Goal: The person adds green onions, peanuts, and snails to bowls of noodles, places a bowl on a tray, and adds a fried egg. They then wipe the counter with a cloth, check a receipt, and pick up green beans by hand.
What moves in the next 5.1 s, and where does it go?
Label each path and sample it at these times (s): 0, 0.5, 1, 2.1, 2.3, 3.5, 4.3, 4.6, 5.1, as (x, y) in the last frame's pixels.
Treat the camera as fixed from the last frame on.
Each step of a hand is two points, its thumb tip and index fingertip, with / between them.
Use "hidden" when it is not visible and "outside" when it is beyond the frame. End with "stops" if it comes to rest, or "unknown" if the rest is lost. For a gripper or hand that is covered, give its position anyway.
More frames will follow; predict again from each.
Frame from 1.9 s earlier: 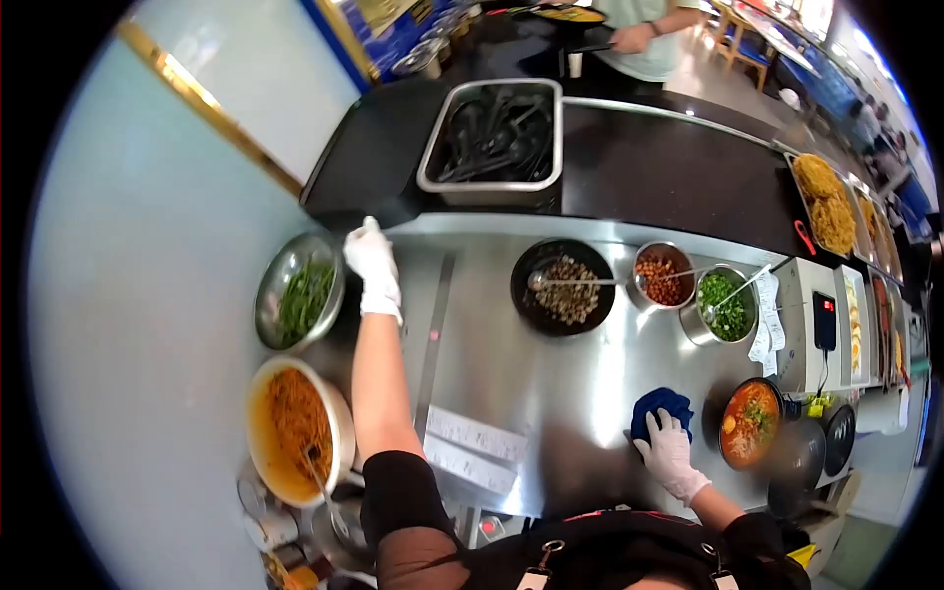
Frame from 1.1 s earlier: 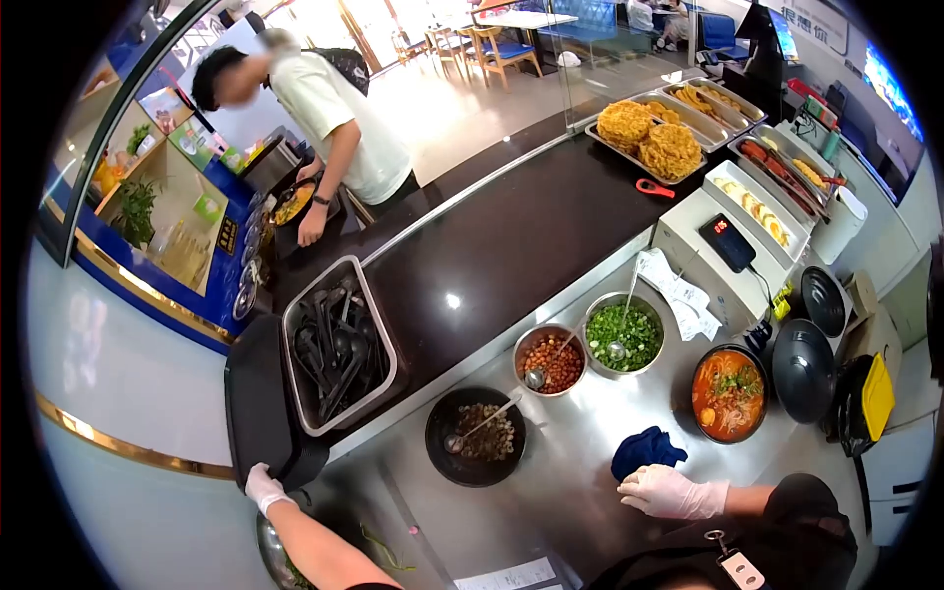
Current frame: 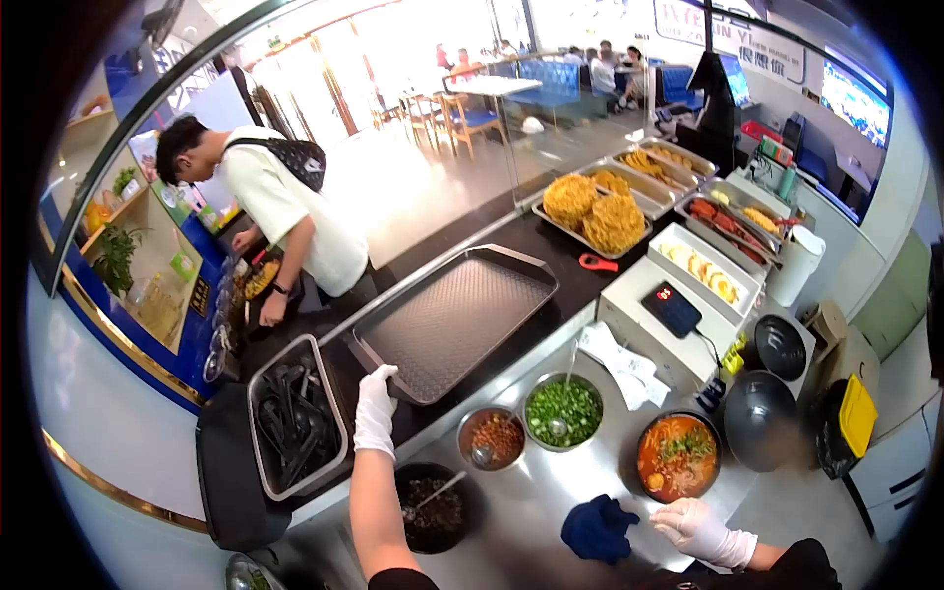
black bowl of noodle soup: (677, 457) (677, 457) (677, 457) (603, 384) (541, 346) (444, 311) stops
metal tongs: hidden hidden hidden hidden hidden hidden (722, 222) (631, 183) (618, 181)
left hand: (390, 367)/(392, 364) (400, 374)/(386, 369) (617, 502)/(615, 494) (534, 391)/(559, 392) (461, 342)/(493, 354) (371, 363)/(374, 363) (485, 492)/(490, 486) (502, 485)/(497, 479) (489, 486)/(493, 480)
right hand: (656, 531)/(655, 522) (743, 477)/(740, 470) (767, 362)/(760, 369) (631, 308)/(627, 343) (565, 277)/(569, 311) (708, 214)/(713, 199) (697, 196)/(705, 211) (643, 189)/(657, 204) (634, 189)/(647, 201)

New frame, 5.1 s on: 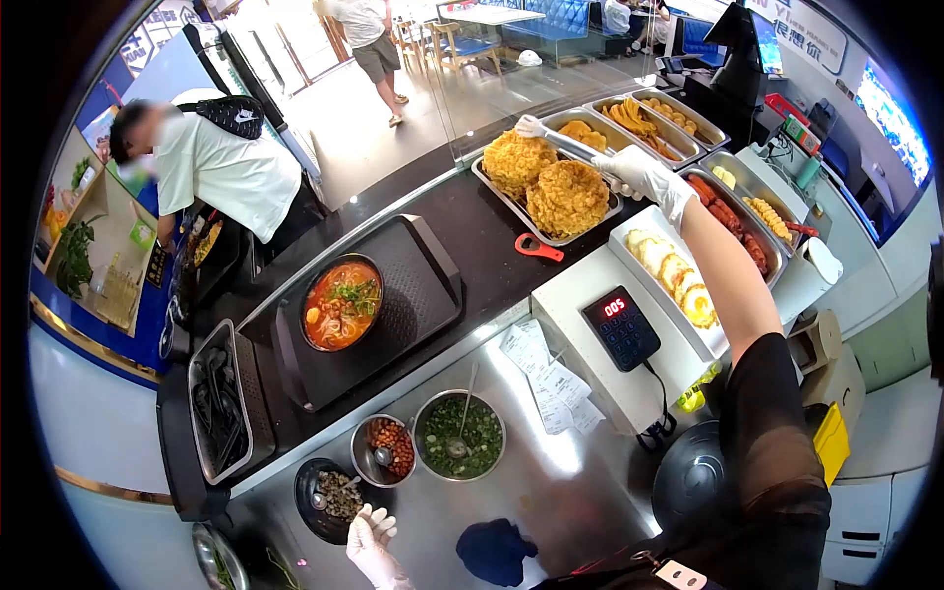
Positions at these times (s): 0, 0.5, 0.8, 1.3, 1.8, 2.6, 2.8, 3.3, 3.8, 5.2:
metal tongs: (571, 147) (541, 140) (478, 142) (342, 287) (349, 287) (482, 210) (606, 189) (656, 220) (657, 232) (668, 253)
crispy fried egg: (518, 156) (507, 147) (436, 138) (321, 284) (342, 296) stops
black plastic spoon: hidden hidden hidden hidden hidden hidden hidden (202, 380) (227, 431) hidden
left hand: (355, 518)/(366, 509) (359, 519)/(372, 509) (351, 527)/(365, 517) (325, 553)/(337, 542) (201, 470)/(201, 470) (222, 431)/(222, 433) (223, 430)/(221, 431) (216, 408)/(221, 409) (210, 413)/(218, 415) (326, 382)/(332, 370)
right hand: (593, 161)/(611, 180) (570, 167)/(582, 169) (523, 173)/(535, 171) (380, 310)/(396, 312) (388, 303)/(404, 278) (524, 255)/(557, 232) (632, 229)/(653, 227) (673, 247)/(695, 240) (674, 262)/(696, 240) (393, 334)/(395, 358)

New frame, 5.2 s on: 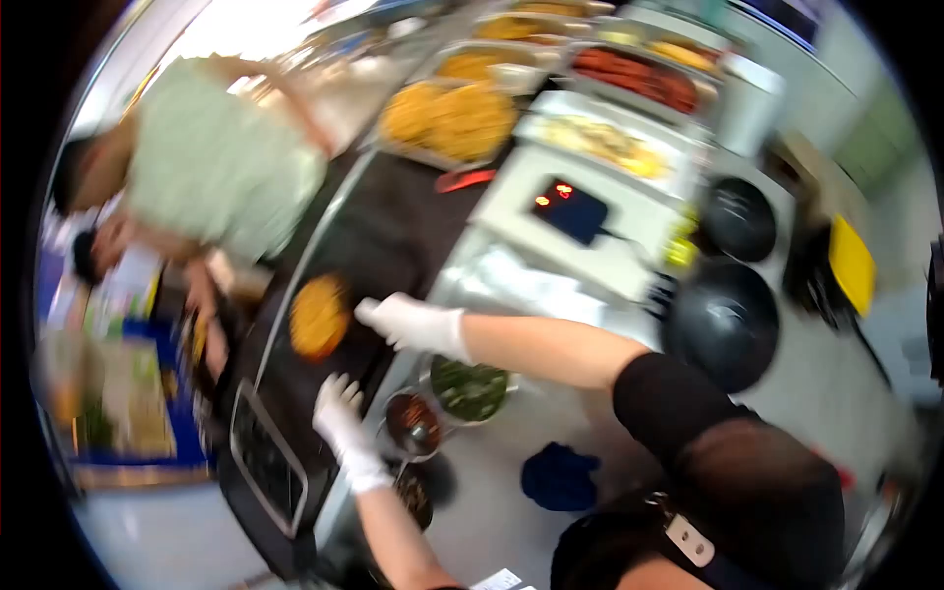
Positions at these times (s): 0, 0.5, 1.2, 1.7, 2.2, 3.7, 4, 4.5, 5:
wrapped chopsticks: hidden (753, 137) (765, 141) (386, 242) (337, 289) (337, 289) (337, 289) hidden hidden
white paper receipt: (497, 581) (497, 581) (497, 581) (497, 581) (497, 581) (497, 581) outside outside outside
left hand: (331, 385)/(334, 372) (439, 457)/(422, 445) (505, 448)/(490, 437) (437, 539)/(433, 524) (456, 565)/(453, 554) outside outside outside outside/(558, 589)
right hand: (357, 310)/(374, 332) (764, 149)/(755, 145) (794, 156)/(792, 156) (435, 261)/(441, 257) (372, 280)/(377, 270) outside outside/(474, 583) outside outside/(541, 588)

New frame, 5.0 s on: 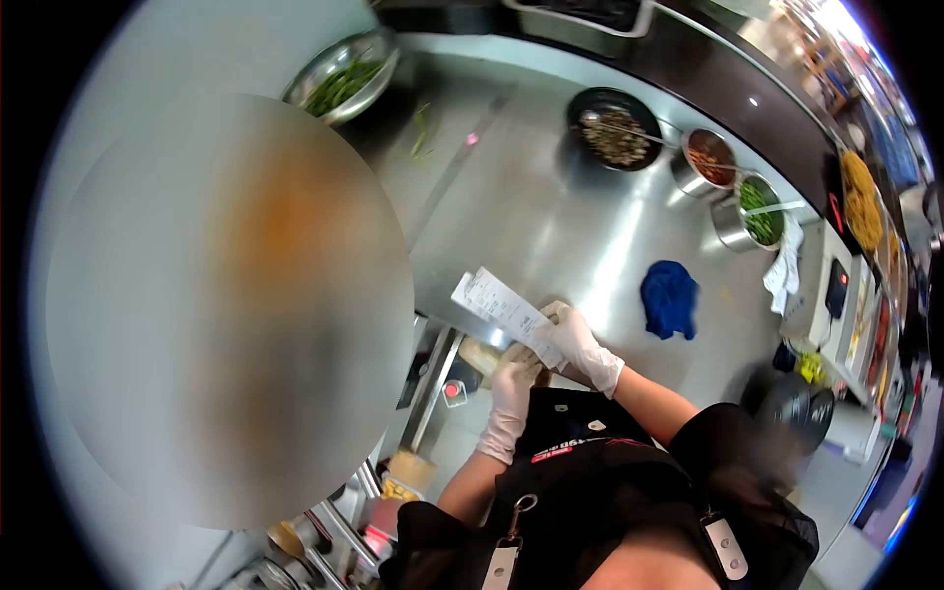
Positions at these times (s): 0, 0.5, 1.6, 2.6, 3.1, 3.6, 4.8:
white paper receipt: (515, 313) (756, 322) (789, 273) stops
white paper receipt: (499, 313) (748, 318) (786, 274) stops
blue cloth: (670, 298) (670, 298) (670, 298) (734, 305) (710, 358) (649, 361) (588, 228)
left hand: (519, 357)/(525, 340) (768, 289)/(767, 286) (806, 254)/(811, 250) (731, 300)/(738, 300) (670, 324)/(681, 309) (603, 312)/(609, 306) (488, 315)/(493, 307)
right hand: (535, 333)/(539, 319) (765, 356)/(779, 325) (796, 295)/(798, 289) (734, 316)/(746, 293) (732, 369)/(739, 356) (654, 383)/(668, 363) (592, 238)/(592, 210)

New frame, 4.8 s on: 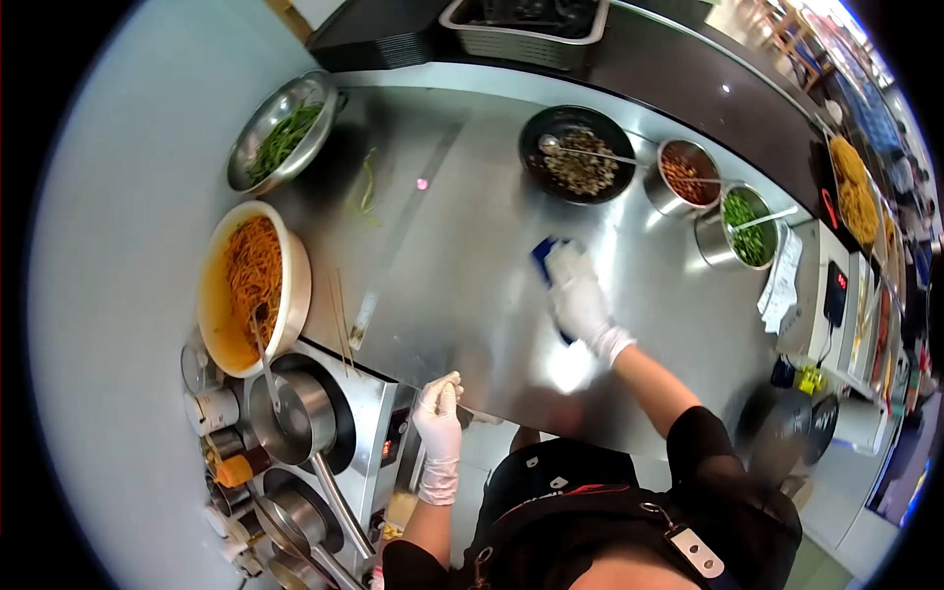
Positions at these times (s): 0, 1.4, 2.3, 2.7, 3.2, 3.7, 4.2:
blue cloth: (555, 273) (484, 198) (483, 200) (482, 202) (487, 192) stops
green bean scraps: (366, 184) (404, 160) (330, 174) (337, 201) (382, 373) (355, 396) (354, 335)
left hand: (450, 387)/(455, 377) (395, 171)/(391, 171) (318, 195)/(318, 192) (337, 226)/(332, 225) (409, 407)/(399, 401) (380, 415)/(371, 413) (365, 350)/(356, 346)
right hand: (559, 287)/(557, 254) (479, 203)/(486, 171) (478, 201)/(485, 172) (477, 202)/(485, 172) (350, 193)/(346, 192) (321, 220)/(321, 220) (358, 338)/(353, 334)

